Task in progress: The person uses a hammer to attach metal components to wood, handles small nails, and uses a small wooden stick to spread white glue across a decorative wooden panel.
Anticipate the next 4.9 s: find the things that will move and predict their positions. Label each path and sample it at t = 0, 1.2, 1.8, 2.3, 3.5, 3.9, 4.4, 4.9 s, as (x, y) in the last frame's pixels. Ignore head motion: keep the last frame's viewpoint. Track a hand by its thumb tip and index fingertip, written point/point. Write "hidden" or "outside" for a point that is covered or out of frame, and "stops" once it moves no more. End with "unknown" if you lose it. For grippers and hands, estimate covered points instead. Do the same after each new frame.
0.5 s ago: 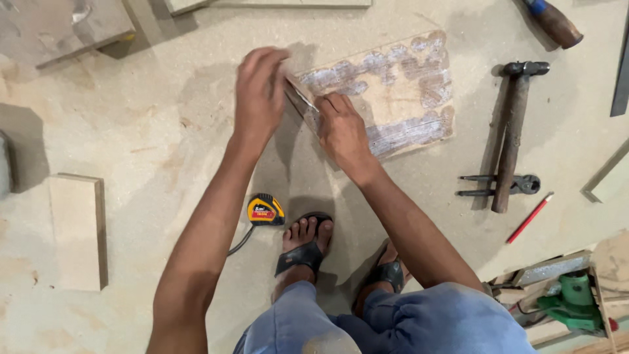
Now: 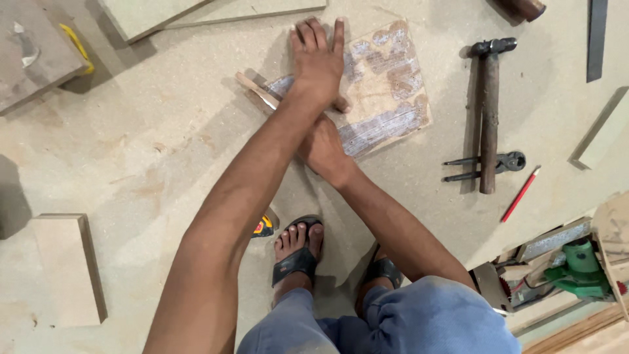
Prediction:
small wooden glue stick: (267, 99) hidden (423, 77) (405, 80) (305, 134) (392, 57) (406, 13) (311, 55)
glue-smeared wooden panel: (362, 94) (359, 83) (348, 77) (341, 80) stops
left hand: (342, 110)/(332, 16) (340, 104)/(335, 10) (288, 109)/(243, 59) (307, 144)/(254, 88) stops
right hand: (290, 131)/(287, 113) (302, 163)/(283, 149) (435, 102)/(435, 89) (418, 112)/(415, 102) (327, 162)/(321, 149) (404, 91)/(400, 85) (416, 51)/(411, 39) (335, 84)/(329, 70)

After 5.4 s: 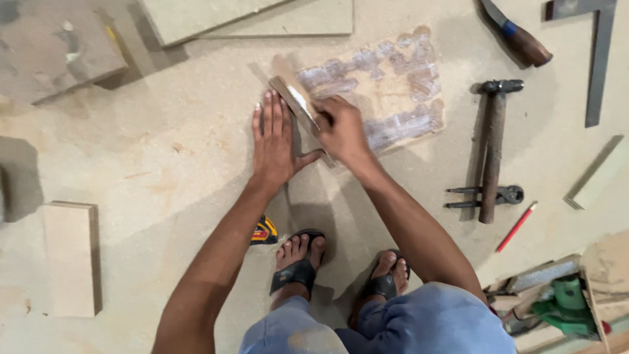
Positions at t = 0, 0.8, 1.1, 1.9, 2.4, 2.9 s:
small wooden glue stick: (297, 95) (413, 140) (408, 166) (455, 137) (431, 162) (416, 160)
left hand: (321, 156)/(281, 100) (373, 201)/(368, 153) (394, 191)/(407, 166) (419, 169)/(418, 154) (397, 187)/(398, 169) (405, 186)/(407, 168)
right hand: (319, 116)/(316, 103) (411, 151)/(411, 139) (409, 172)/(404, 162) (425, 188)/(417, 182) (429, 184)/(428, 174) (426, 168)/(447, 139)

